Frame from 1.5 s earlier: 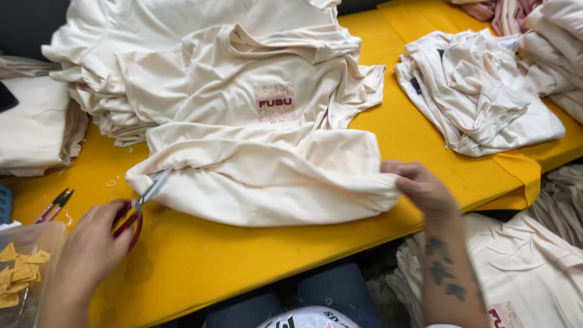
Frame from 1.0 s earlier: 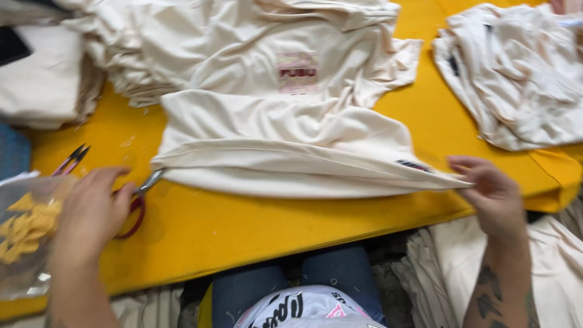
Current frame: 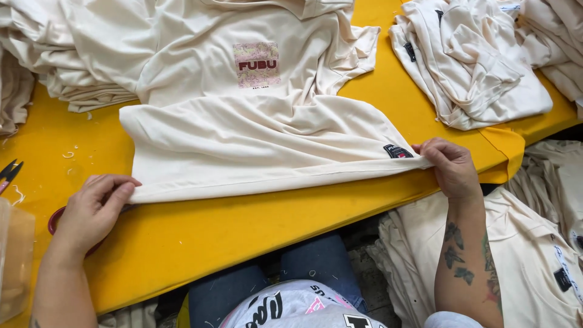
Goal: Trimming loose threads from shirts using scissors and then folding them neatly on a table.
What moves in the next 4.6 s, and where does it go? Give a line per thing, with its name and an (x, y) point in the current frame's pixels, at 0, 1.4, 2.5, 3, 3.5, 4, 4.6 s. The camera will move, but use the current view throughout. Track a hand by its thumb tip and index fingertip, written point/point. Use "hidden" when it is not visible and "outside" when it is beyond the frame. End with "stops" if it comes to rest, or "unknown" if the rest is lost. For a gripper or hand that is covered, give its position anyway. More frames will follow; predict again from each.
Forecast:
cream FUBU T-shirt: (255, 100) (266, 95) (252, 81) (257, 93) (253, 107) (253, 102) (257, 96)
red-handled scissors: (68, 223) (68, 223) (68, 223) (68, 223) (99, 218) (163, 228) (198, 209)
left hand: (129, 189)/(137, 187) (143, 133)/(152, 120) (199, 131)/(199, 129) (159, 214)/(171, 212) (88, 236)/(75, 216) (158, 242)/(156, 216) (184, 229)/(186, 201)
right hand: (427, 150)/(426, 155) (428, 114)/(428, 105) (423, 121)/(425, 112) (435, 113)/(442, 107) (267, 220)/(263, 187) (255, 185)/(253, 185) (258, 185)/(256, 187)

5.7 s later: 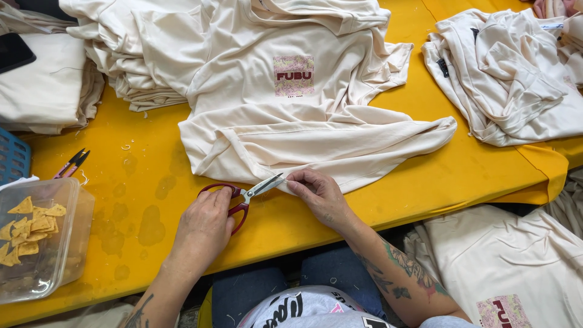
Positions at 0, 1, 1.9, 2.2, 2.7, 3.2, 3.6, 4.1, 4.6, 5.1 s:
cream FUBU T-shirt: (291, 100) (284, 139) (267, 148) (270, 145) (270, 147) (268, 145) (264, 145) (265, 151) stops
red-handled scissors: (240, 198) (126, 180) (122, 188) (122, 188) (122, 188) (122, 188) (131, 187) (214, 134) (239, 112) (234, 117)
left hand: (229, 216)/(230, 190) (143, 173)/(142, 170) (244, 129)/(234, 127) (236, 118)/(231, 131) (201, 111)/(235, 122) (181, 146)/(171, 129) (135, 205)/(111, 196) (204, 155)/(204, 127) (229, 130)/(230, 102) (226, 141)/(223, 110)
right hand: (289, 182)/(285, 183) (388, 73)/(399, 79) (285, 116)/(282, 124) (312, 84)/(307, 88) (313, 88)/(302, 84) (295, 99)/(296, 87) (282, 103)/(285, 94) (286, 99)/(290, 92) (277, 105)/(283, 88) (277, 105)/(285, 86)

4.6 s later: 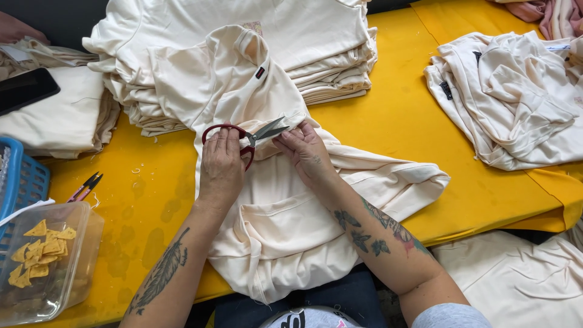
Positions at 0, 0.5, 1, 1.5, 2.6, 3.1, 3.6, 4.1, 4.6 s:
cream FUBU T-shirt: (273, 173) (271, 174) (273, 173) (273, 174) (274, 174) (273, 177) (277, 169) (303, 184) (301, 180)
red-handled scissors: (244, 140) (239, 144) (244, 148) (236, 150) (237, 154) (198, 152) (135, 179) stops
left hand: (235, 155)/(236, 129) (233, 165)/(230, 136) (237, 166)/(237, 141) (228, 167)/(228, 141) (229, 168)/(228, 145) (197, 171)/(187, 152) (172, 108)/(156, 98) (253, 151)/(262, 142) (240, 126)/(232, 118)
right hand: (281, 131)/(287, 115) (282, 132)/(289, 113) (280, 135)/(287, 113) (279, 135)/(285, 114) (277, 136)/(286, 113) (308, 126)/(312, 111) (292, 130)/(294, 112) (265, 148)/(269, 132) (265, 136)/(255, 141)

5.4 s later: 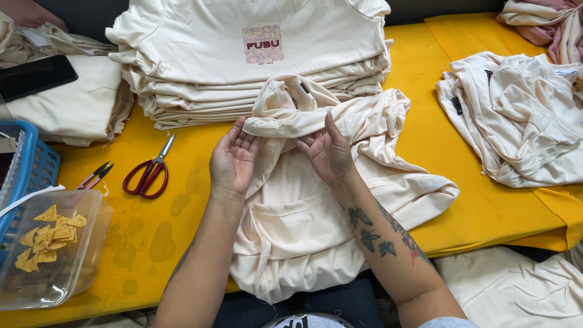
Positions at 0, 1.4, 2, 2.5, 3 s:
cream FUBU T-shirt: (314, 187) (310, 192) (309, 191) (327, 178) (320, 180)
red-handled scissors: (151, 170) (250, 153) (248, 154) (177, 183) (177, 183)
left hand: (235, 131)/(243, 118) (233, 160)/(239, 144) (232, 165)/(238, 151) (151, 186)/(144, 174) (67, 249)/(53, 235)
right hand: (328, 109)/(308, 106) (294, 141)/(315, 121) (293, 140)/(312, 121) (301, 136)/(312, 116) (300, 138)/(310, 117)

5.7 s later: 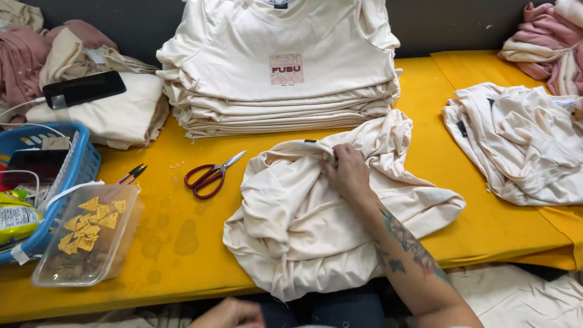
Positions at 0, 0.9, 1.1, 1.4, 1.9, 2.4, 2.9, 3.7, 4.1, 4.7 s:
cream FUBU T-shirt: (323, 205) (326, 219) (323, 217) (323, 222) (319, 217) (316, 217) (315, 213) (321, 218) stops
red-handled scissors: (213, 176) (213, 176) (213, 176) (213, 176) (213, 176) (213, 176) (211, 171) (255, 188) stops
left hand: (267, 324)/(273, 317) (256, 144)/(265, 159) (263, 157)/(254, 166) (238, 158)/(246, 171) (178, 146)/(203, 171) (193, 156)/(208, 170) (205, 175)/(199, 169) (236, 184)/(248, 174) (233, 189)/(247, 177) (225, 198)/(239, 186)
right hand: (320, 164)/(333, 152) (384, 181)/(392, 167) (388, 179)/(383, 173) (385, 172)/(354, 172) (341, 174)/(326, 179) (325, 196)/(323, 208) (305, 203)/(304, 198) (298, 208)/(292, 195) (299, 204)/(290, 192) (303, 202)/(289, 192)

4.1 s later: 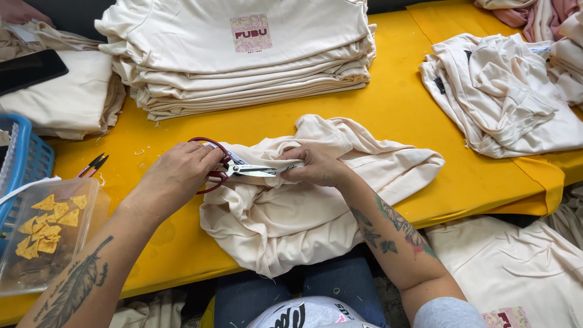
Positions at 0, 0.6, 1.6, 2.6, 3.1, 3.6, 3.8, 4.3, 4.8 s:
red-handled scissors: (230, 169) (225, 170) (145, 168) stops
small pink and black thread snips: (93, 166) (93, 166) (93, 166) (93, 166) (93, 166) (115, 139) (124, 128) (146, 99) (240, 167)
left hand: (207, 170)/(220, 155) (197, 180)/(211, 166) (250, 179)/(249, 176) (257, 176)/(254, 175) (245, 162)/(246, 165) (104, 140)/(103, 143) (100, 153)/(98, 156) (144, 112)/(151, 103) (242, 173)/(242, 157)
right hand: (277, 179)/(266, 167) (281, 176)/(265, 168) (264, 188)/(258, 178) (262, 189)/(258, 179) (262, 173)/(261, 162) (270, 147)/(270, 143) (267, 151)/(265, 144) (263, 168)/(260, 156) (268, 176)/(260, 162)

